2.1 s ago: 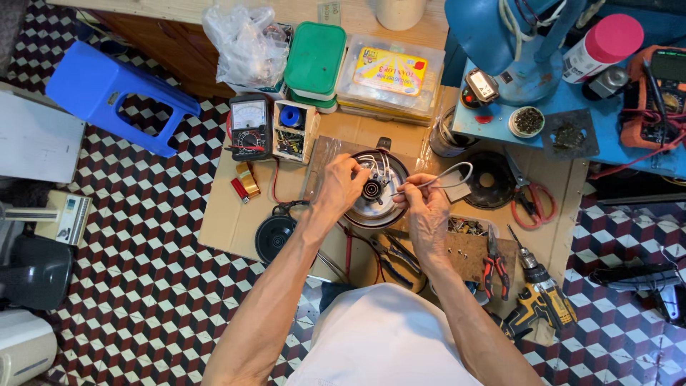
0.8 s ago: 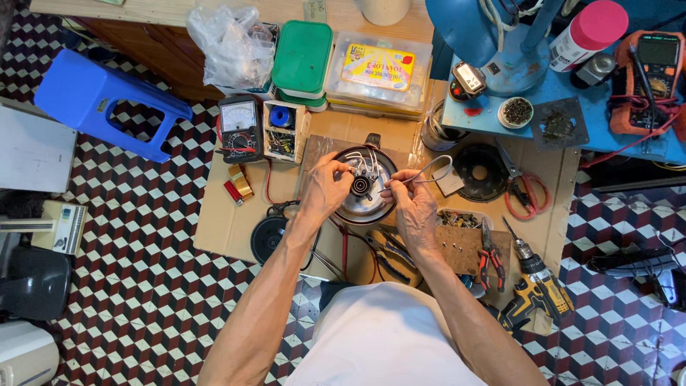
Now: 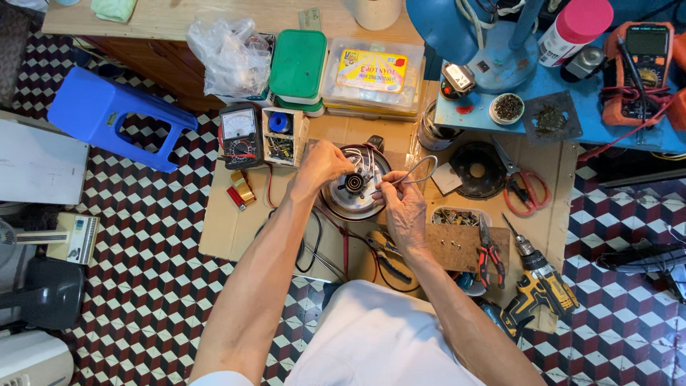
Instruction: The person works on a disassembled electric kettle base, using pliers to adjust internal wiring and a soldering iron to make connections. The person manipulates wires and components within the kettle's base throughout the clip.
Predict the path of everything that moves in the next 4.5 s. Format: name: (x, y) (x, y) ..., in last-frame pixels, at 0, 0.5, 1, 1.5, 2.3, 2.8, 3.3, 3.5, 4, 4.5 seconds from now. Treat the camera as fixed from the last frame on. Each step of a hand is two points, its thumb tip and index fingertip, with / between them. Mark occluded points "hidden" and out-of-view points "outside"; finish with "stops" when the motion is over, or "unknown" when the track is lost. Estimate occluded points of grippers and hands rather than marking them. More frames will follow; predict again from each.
looped white wire: (414, 174) (408, 178) (401, 179) (400, 178) (398, 172) (398, 172) (397, 171) (396, 172) stops
left hand: (349, 167)/(343, 169) (350, 171)/(345, 170) (348, 181)/(348, 177) (347, 182)/(349, 177) (347, 185)/(349, 180) (352, 180)/(349, 179) stops
right hand: (385, 183)/(383, 181) (378, 181)/(377, 178) (373, 179)/(371, 177) (374, 177)/(372, 175) (372, 176)/(370, 174) (371, 176)/(369, 173) (370, 176)/(369, 172) (371, 176)/(368, 172) (369, 175)/(367, 171) (366, 175)/(363, 170)

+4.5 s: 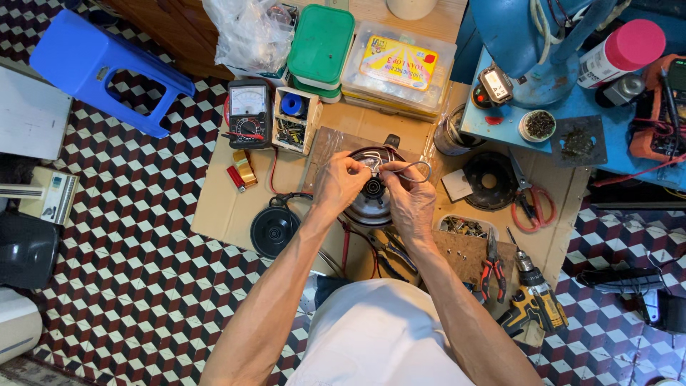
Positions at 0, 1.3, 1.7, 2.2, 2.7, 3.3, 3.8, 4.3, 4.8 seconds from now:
looped white wire: (413, 172) (432, 158) (430, 158) (433, 162) (505, 185) (558, 285) (553, 221) (431, 219) (426, 211)
upturned electric kettle with exposed wiring: (373, 188) (377, 192) (376, 192) (371, 187) (381, 185) (381, 185) (381, 185) (367, 194) (362, 196)
left hand: (366, 172)/(360, 173) (365, 182)/(364, 175) (366, 183)/(365, 175) (367, 177)/(363, 169) (417, 175)/(412, 168) (497, 143)/(490, 144) (366, 178)/(365, 169) (375, 212)/(370, 183) (373, 214)/(364, 183)
right hand: (386, 172)/(383, 167) (399, 167)/(406, 164) (397, 167)/(405, 164) (398, 165)/(406, 163) (472, 180)/(478, 178) (530, 273)/(532, 271) (506, 212)/(516, 207) (403, 202)/(408, 204) (397, 197)/(400, 198)

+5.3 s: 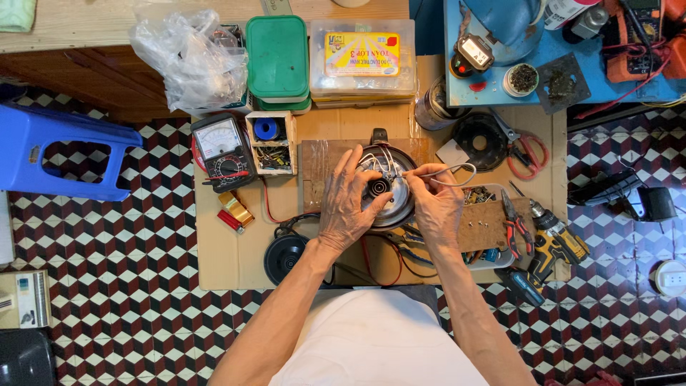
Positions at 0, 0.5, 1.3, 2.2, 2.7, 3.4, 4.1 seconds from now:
looped white wire: (448, 175) (459, 187) (433, 173) (419, 185) (430, 178) stops

